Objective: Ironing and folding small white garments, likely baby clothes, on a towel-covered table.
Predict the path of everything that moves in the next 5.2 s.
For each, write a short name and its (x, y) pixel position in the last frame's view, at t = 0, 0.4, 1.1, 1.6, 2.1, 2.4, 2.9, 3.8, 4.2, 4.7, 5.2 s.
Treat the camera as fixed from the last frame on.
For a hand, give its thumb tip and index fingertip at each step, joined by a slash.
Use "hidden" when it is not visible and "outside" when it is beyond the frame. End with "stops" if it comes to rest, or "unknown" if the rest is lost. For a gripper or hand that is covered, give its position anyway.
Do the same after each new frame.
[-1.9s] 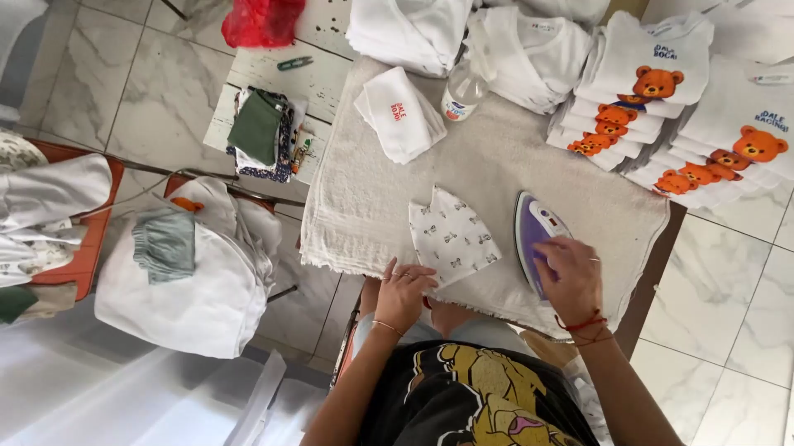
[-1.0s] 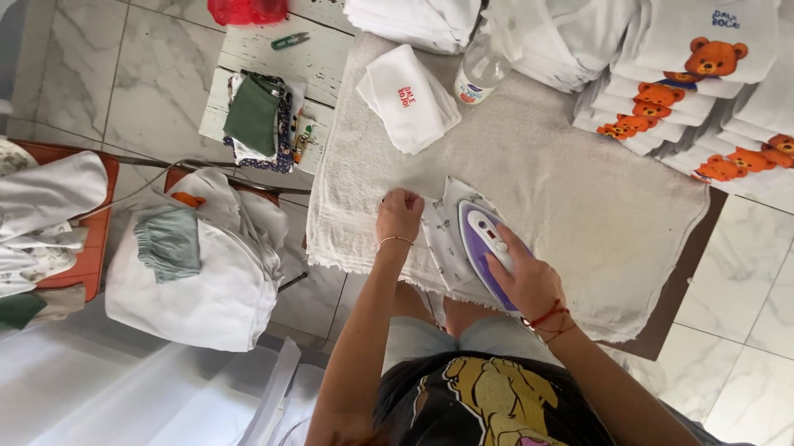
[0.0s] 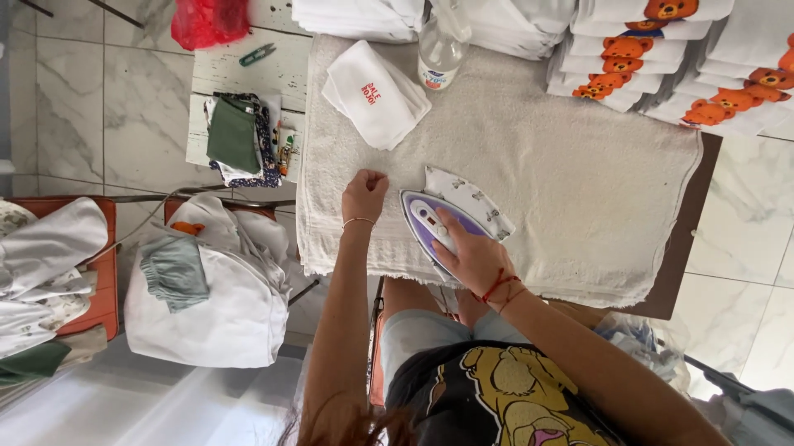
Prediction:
purple and white iron: (442, 230) (523, 254) (570, 236) (479, 203) (493, 197) (470, 246) (532, 189) (592, 190) stops
white patterned baby hat: (469, 206) (450, 224) (457, 204) (462, 228) (462, 228) (462, 228) (462, 228) (318, 218) (229, 176) (227, 140) (227, 140)
gray-green baby pants: (175, 271) (175, 271) (175, 271) (175, 271) (175, 271) (175, 271) (175, 271) (175, 271) (175, 271) (175, 271) (140, 270)
left hand: (386, 182)/(383, 181) (436, 250)/(422, 250) (491, 260)/(485, 251) (432, 237)/(415, 241) (403, 247)/(396, 248) (394, 241)/(393, 243) (439, 210)/(426, 204) (286, 245)/(269, 225) (191, 203)/(194, 210) (243, 269)/(241, 269) (141, 292)/(141, 286)
right hand: (434, 247)/(439, 212) (515, 273)/(520, 239) (573, 240)/(584, 208) (479, 212)/(477, 179) (488, 204)/(491, 171) (469, 267)/(451, 235) (531, 187)/(545, 158) (326, 218)/(307, 187) (181, 150)/(188, 142) (204, 167)/(200, 154) (237, 257)/(239, 251)

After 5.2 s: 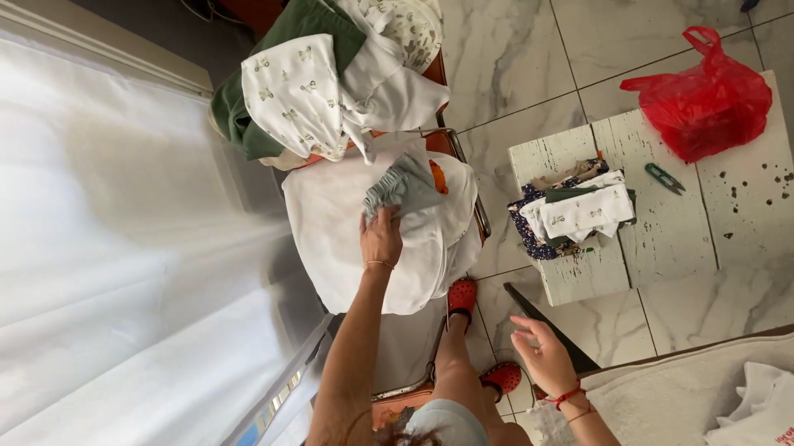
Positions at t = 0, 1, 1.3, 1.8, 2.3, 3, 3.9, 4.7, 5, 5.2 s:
gray-green baby pants: (402, 188) (279, 87) (279, 87) (279, 87) (279, 87) (279, 87) hidden hidden hidden hidden
stack of white hats with red lettering: (759, 409) (759, 409) (759, 409) (759, 409) (759, 409) (756, 407) (629, 266) (635, 260) stops
left hand: (394, 218)/(397, 211) (379, 214)/(372, 215) (444, 292)/(423, 276) (374, 279)/(372, 279) (598, 388)/(608, 383) outside/(761, 409) (653, 275)/(662, 251) outside outside outside
right hand: (515, 336)/(511, 321) (504, 320)/(505, 304) (504, 328)/(501, 314) (524, 356)/(516, 340) outside outside (757, 313)/(776, 310) outside outside outside

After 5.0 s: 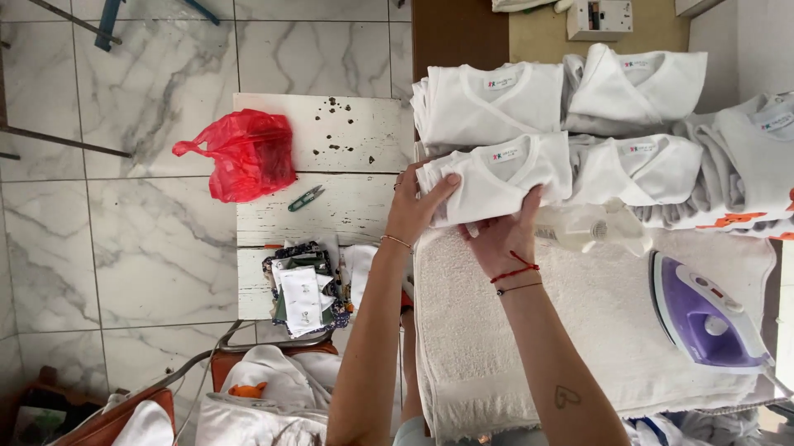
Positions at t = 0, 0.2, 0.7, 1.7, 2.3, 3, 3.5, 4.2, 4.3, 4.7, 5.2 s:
stack of folded white wrap shirts: (496, 177) (502, 186) (356, 221) (368, 202) stops
stack of folded white wrap shirts: (490, 103) (490, 103) (490, 103) (490, 103) (491, 107) (437, 94) (311, 199) (324, 198) stops
green thread snips: (305, 198) (305, 198) (305, 198) (312, 194) (292, 217) (267, 244) stops
left hand: (460, 181)/(434, 163) (459, 203)/(434, 184) (335, 270)/(313, 243) (320, 198)/(301, 184) (272, 237)/(278, 222) (314, 182)/(312, 162) (303, 185)/(284, 175) (337, 201)/(320, 173) (389, 172)/(386, 150) (646, 84)/(565, 101) (629, 85)/(589, 89)
right hand: (548, 183)/(493, 187) (542, 179)/(493, 167) (363, 193)/(347, 191) (324, 210)/(332, 181) (489, 114)/(468, 136) (419, 108)/(421, 71) (288, 191)/(301, 173) (481, 307)/(470, 313) (632, 317)/(611, 294) (701, 159)/(636, 174) (690, 146)/(648, 151)

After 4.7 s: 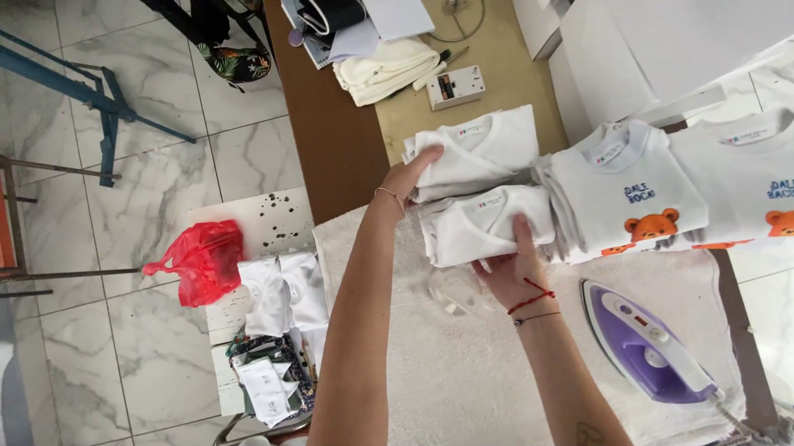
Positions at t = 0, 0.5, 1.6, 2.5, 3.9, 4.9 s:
purple and white iron: (645, 344) (645, 344) hidden hidden (624, 334) (706, 351)
stack of folded white wrap shirts: (488, 224) (475, 220) (427, 229) (305, 206) (289, 252) (289, 252)
stack of folded white wrap shirts: (475, 151) (472, 148) (201, 214) (237, 215) stops
clear spray bottle: (457, 292) (457, 292) hidden hidden (449, 155) (459, 149)
left hand: (452, 154)/(421, 170) (451, 153)/(440, 154) (160, 254)/(181, 244) (234, 233)/(199, 219) (489, 169)/(443, 141) outside/(581, 418)
right hand: (524, 207)/(497, 223) (509, 198)/(497, 201) (383, 168)/(370, 130) (256, 195)/(290, 188) (660, 361)/(664, 326) outside

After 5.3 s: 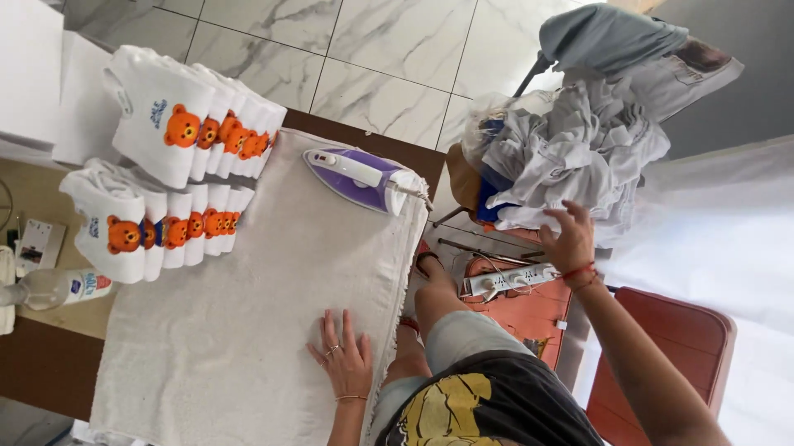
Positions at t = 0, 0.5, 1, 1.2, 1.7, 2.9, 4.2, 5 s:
bundle of crumpled white garments: (577, 136) (577, 136) (577, 136) (580, 138) (620, 123) (592, 289) (570, 302) (570, 302)
white footed baby pants: hidden hidden hidden hidden hidden (665, 181) (611, 180) (464, 223)
left hand: (363, 335)/(345, 313) (449, 269)/(455, 256) (455, 273)/(462, 268) (454, 283)/(462, 280) (494, 266)/(502, 257) (643, 303)/(613, 278) (498, 295)/(496, 284) (454, 284)/(418, 247)
right hand: (544, 225)/(545, 212) (554, 167)/(555, 152) (543, 183)/(555, 147) (558, 165)/(560, 148) (670, 121)/(670, 111) (612, 334)/(609, 313) (597, 210)/(608, 214) (498, 212)/(472, 150)

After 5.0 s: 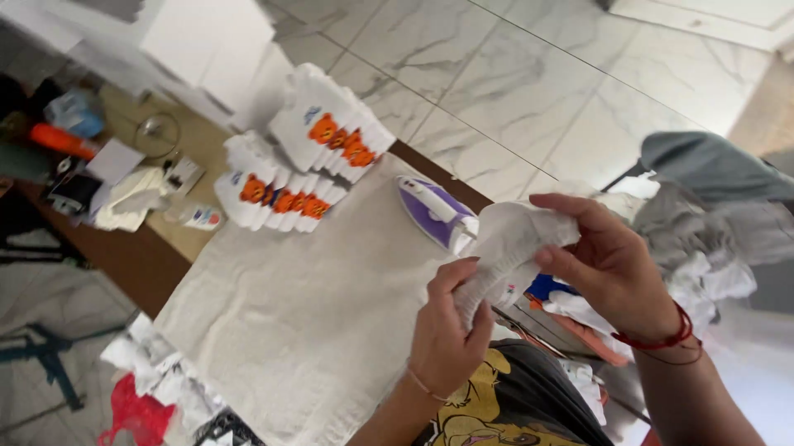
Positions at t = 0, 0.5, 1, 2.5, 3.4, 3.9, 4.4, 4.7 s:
purple and white iron: (437, 213) (437, 213) (437, 213) (437, 213) (437, 213) (437, 213) (424, 288) (390, 327)
white footed baby pants: (511, 248) (316, 303) (298, 327) (327, 334) (333, 330) (335, 332) (331, 333) (321, 348)
left hand: (486, 303)/(468, 264) (329, 303)/(301, 275) (236, 333)/(209, 326) (323, 386)/(309, 386) (402, 317)/(395, 318) (446, 341)/(419, 305) (316, 347)/(302, 365) (311, 371)/(309, 385)
right hand: (540, 257)/(535, 205) (336, 273)/(349, 273) (395, 288)/(387, 269) (414, 287)/(415, 287) (435, 272)/(441, 278) (416, 236)/(413, 235) (394, 315)/(376, 308) (359, 363)/(335, 357)

